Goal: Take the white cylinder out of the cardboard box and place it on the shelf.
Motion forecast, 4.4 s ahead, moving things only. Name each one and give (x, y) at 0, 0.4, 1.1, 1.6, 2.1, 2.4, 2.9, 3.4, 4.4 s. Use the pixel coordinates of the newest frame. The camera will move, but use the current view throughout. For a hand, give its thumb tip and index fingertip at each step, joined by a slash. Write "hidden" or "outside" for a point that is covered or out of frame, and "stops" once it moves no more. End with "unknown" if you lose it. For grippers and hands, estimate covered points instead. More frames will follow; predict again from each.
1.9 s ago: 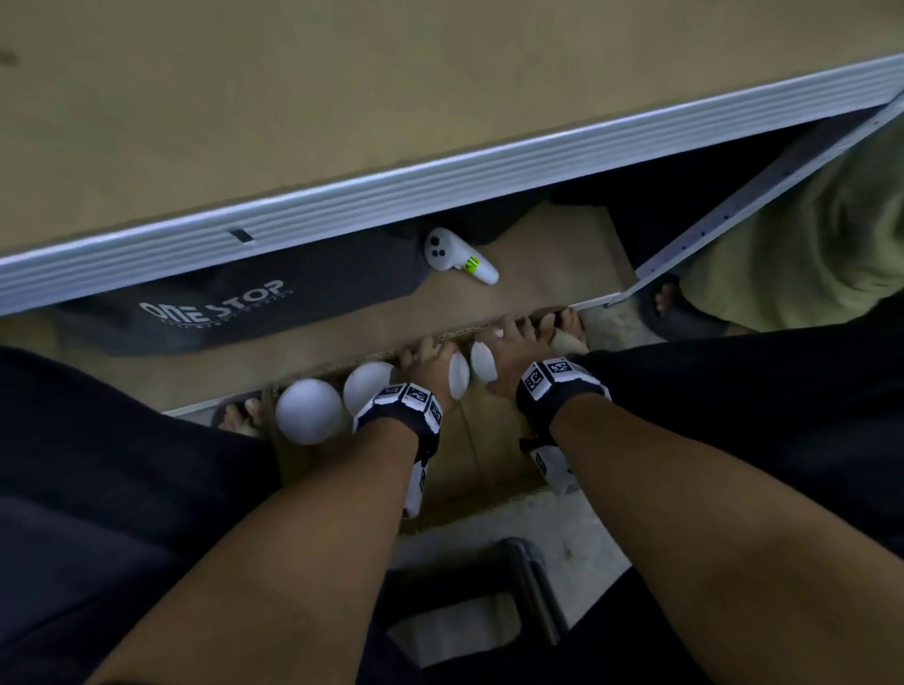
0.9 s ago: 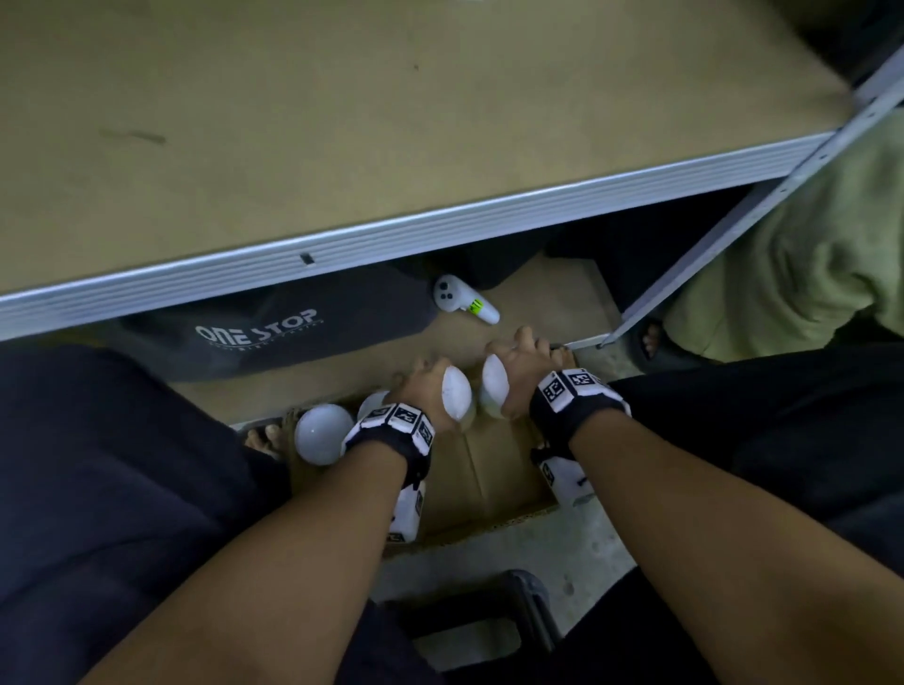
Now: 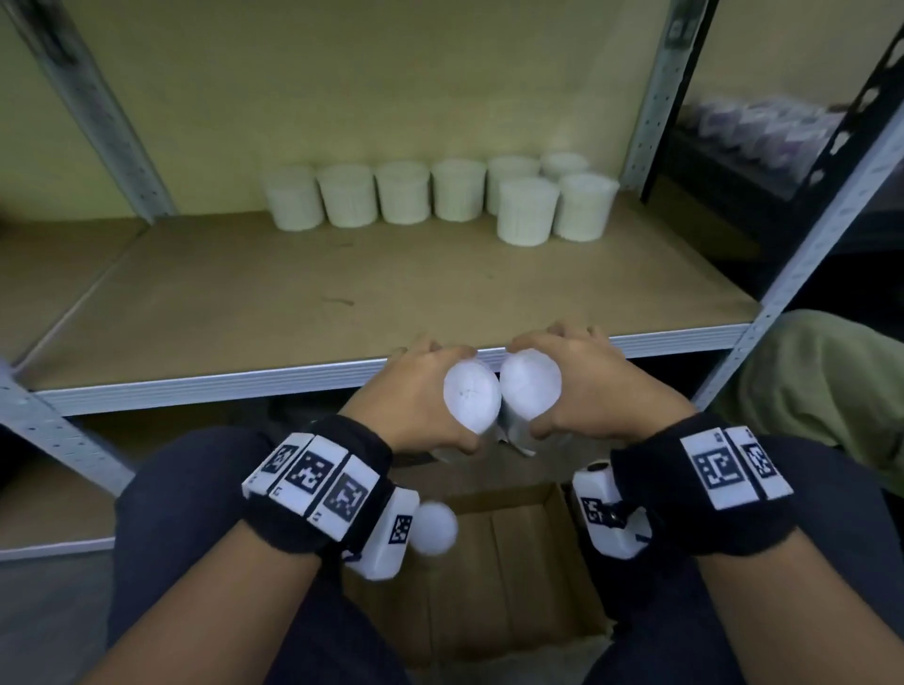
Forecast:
white cylinder tub: (470, 401) (425, 320) (408, 306) (408, 305) (412, 264) (413, 243) (418, 216) (417, 214) (405, 224)
white cylinder tub: (530, 394) (497, 309) (474, 299) (473, 299) (468, 259) (464, 239) (462, 214) (461, 212) (466, 221)
left hand: (477, 447)/(479, 358) (447, 342)/(425, 266) (426, 304)/(406, 263) (390, 293)/(407, 286) (394, 248)/(411, 247) (392, 229)/(410, 225) (396, 201)/(413, 198) (406, 207)/(414, 193) (387, 401)/(381, 380)
right hand: (530, 434)/(508, 351) (480, 333)/(472, 269) (455, 291)/(465, 251) (489, 293)/(470, 283) (485, 249)/(470, 244) (479, 228)/(468, 226) (477, 203)/(467, 203) (473, 211)/(464, 193) (435, 384)/(430, 361)

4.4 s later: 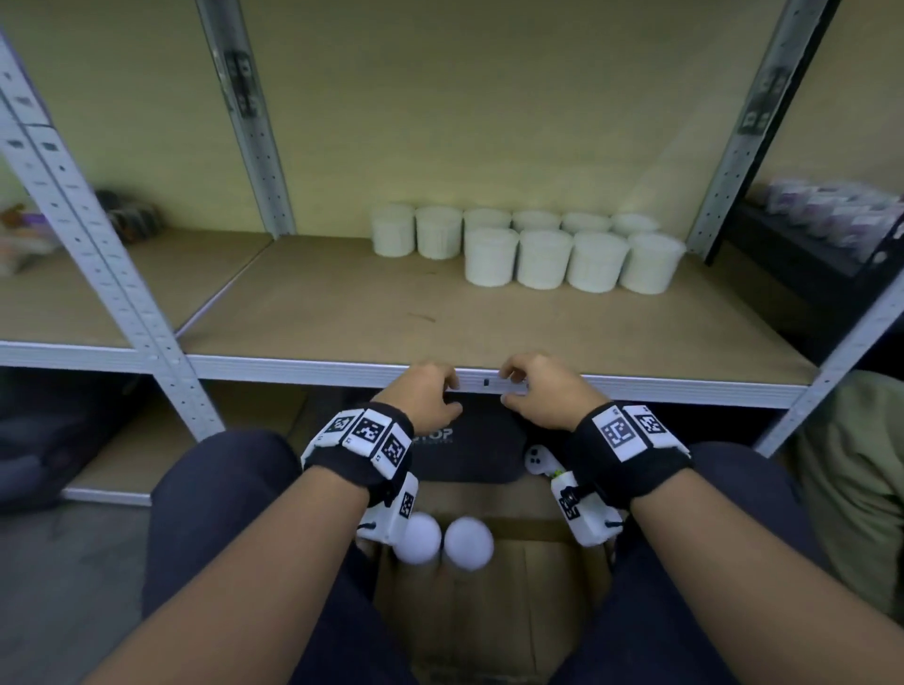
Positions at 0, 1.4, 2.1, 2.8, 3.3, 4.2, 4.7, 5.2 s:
white cylinder tub: (417, 540) (427, 538) (430, 549) (437, 504) (453, 436) (433, 321) stops
white cylinder tub: (468, 544) (458, 542) (455, 549) (467, 509) (489, 449) (491, 332) (495, 325) (495, 322)
left hand: (460, 403)/(456, 386) (425, 538)/(426, 513) (432, 547)/(431, 524) (439, 526)/(435, 477) (460, 462)/(453, 407) (453, 327)/(434, 276) (454, 324)/(443, 285) (454, 308)/(440, 273)
right hand: (504, 395)/(500, 376) (459, 560)/(457, 521) (458, 573)/(454, 533) (467, 535)/(462, 489) (490, 480)/(476, 426) (477, 348)/(475, 304) (479, 330)/(484, 299) (489, 304)/(489, 283)

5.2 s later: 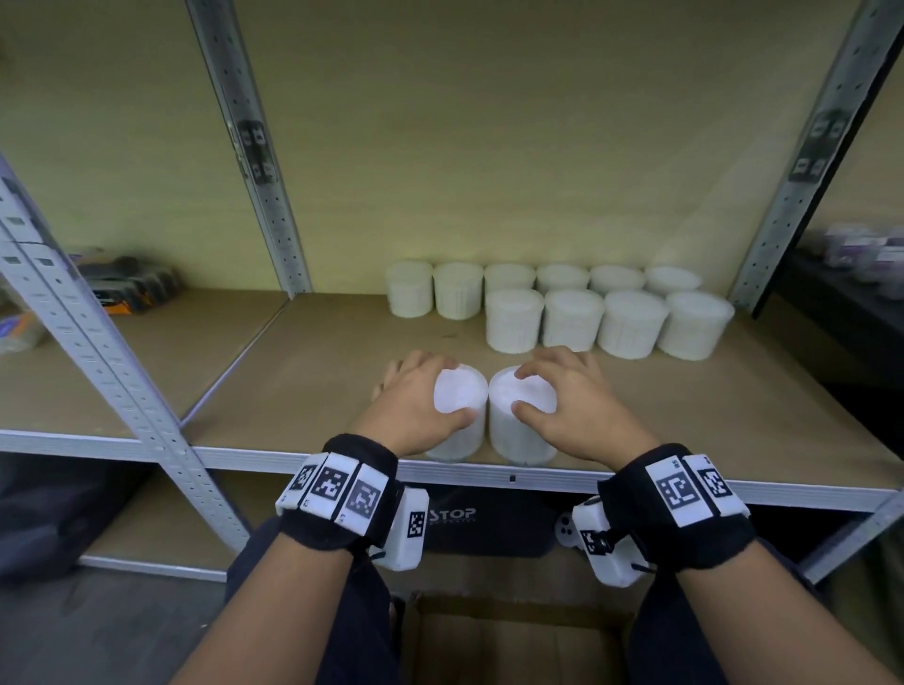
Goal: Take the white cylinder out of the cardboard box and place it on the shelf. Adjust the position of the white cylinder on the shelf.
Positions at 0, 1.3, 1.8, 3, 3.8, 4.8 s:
white cylinder tub: (458, 412) (410, 355) (405, 323) (397, 313) stops
white cylinder tub: (521, 414) (460, 355) (449, 324) stops
left hand: (475, 408)/(460, 363) (402, 351)/(408, 340) (397, 315)/(402, 307) (583, 286)/(575, 266) (660, 307)/(638, 289) (658, 306)/(637, 292)
right hand: (514, 404)/(514, 374) (467, 345)/(461, 337) (454, 309)/(451, 305) (644, 279)/(645, 275) (684, 308)/(696, 295) (697, 309)/(689, 298)

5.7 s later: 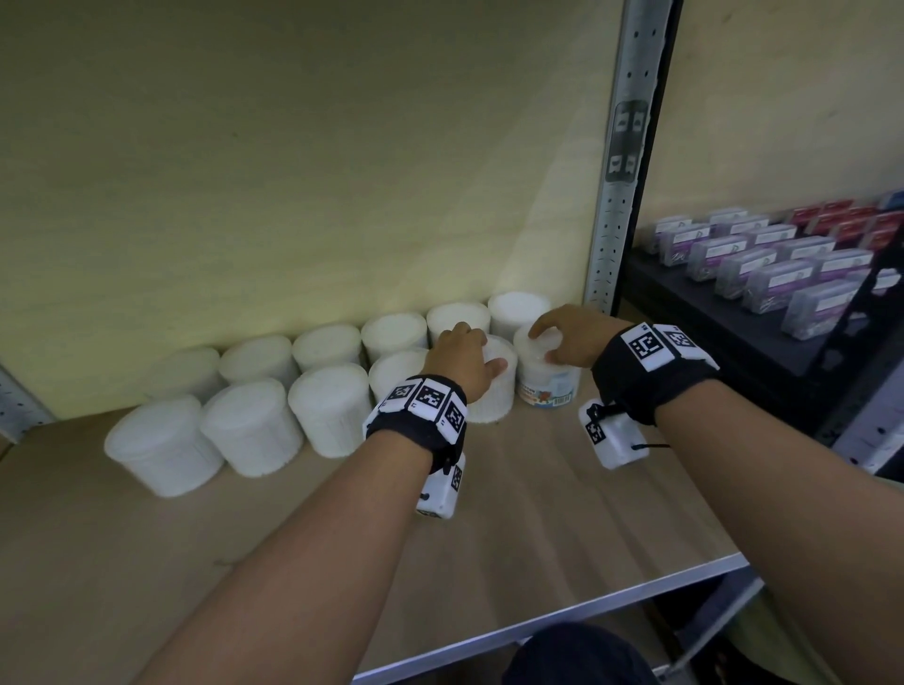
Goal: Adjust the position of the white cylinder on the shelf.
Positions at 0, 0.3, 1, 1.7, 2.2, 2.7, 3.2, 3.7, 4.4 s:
left hand: (503, 358)/(481, 338) (501, 358)/(482, 339) (502, 357)/(482, 339) (503, 358)/(482, 339) (503, 359)/(483, 340) (485, 364)/(499, 336) (505, 363)/(481, 342) (479, 364)/(496, 341) (493, 363)/(489, 337)
right hand: (546, 357)/(533, 335) (534, 337)/(556, 319) (540, 342)/(551, 324) (544, 356)/(541, 330) stops

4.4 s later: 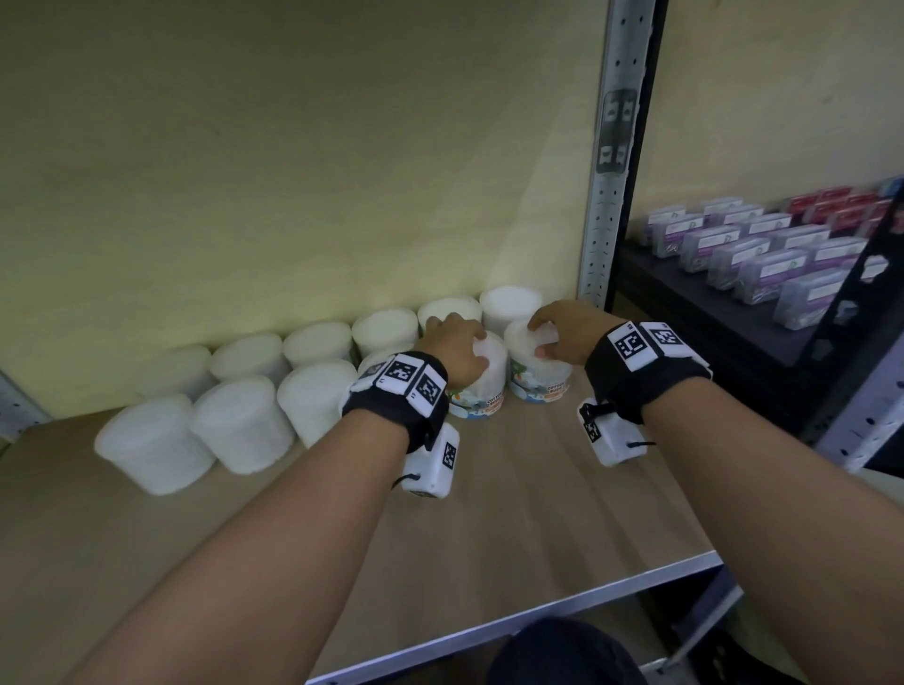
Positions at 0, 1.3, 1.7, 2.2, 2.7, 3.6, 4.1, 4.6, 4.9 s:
white cylinder tub: (376, 364) (376, 364) (376, 364) (376, 364) (376, 364) (376, 364) (392, 393) stops
white cylinder tub: (477, 377) (496, 408) (521, 453) (545, 496) (550, 503) (550, 520) stops
white cylinder tub: (538, 360) (558, 393) (598, 440) (643, 486) (655, 498) (613, 544) hidden hidden hidden
left hand: (482, 358)/(479, 332) (506, 400)/(489, 366) (544, 448)/(518, 405) (584, 500)/(548, 446) (591, 509)/(553, 451) (332, 403)/(322, 376) (330, 383)/(316, 366) stops
right hand: (535, 350)/(533, 326) (560, 383)/(550, 351) (601, 433)/(588, 393) (643, 476)/(623, 428) (653, 488)/(631, 438) (381, 375)/(400, 361) (371, 381)/(401, 351) (391, 382)/(387, 350) (374, 371)/(389, 346)

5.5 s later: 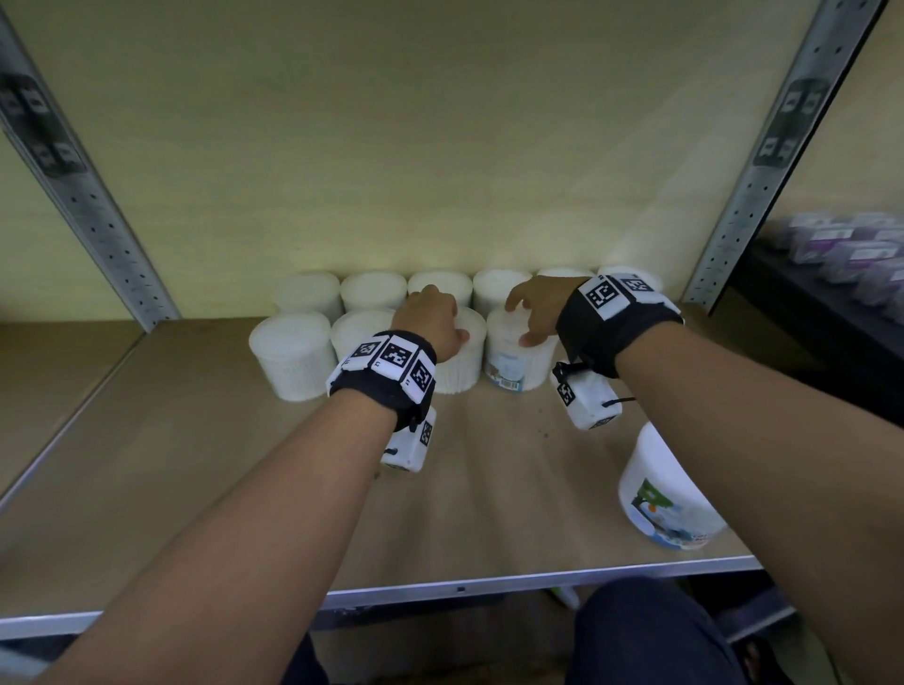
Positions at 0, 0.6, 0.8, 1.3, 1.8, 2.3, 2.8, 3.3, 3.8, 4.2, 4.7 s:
left hand: (466, 328)/(450, 308) (466, 329)/(449, 307) (466, 329)/(449, 307) (465, 329)/(450, 308) (465, 329)/(450, 308) (466, 329)/(450, 307) (448, 332)/(462, 308) (473, 329)/(445, 307) (459, 334)/(462, 303) (472, 329)/(448, 310) (445, 335)/(470, 311)
right hand: (523, 340)/(512, 304) (499, 333)/(524, 308) (518, 337)/(513, 306) (496, 331)/(527, 310) (516, 340)/(511, 303) stops

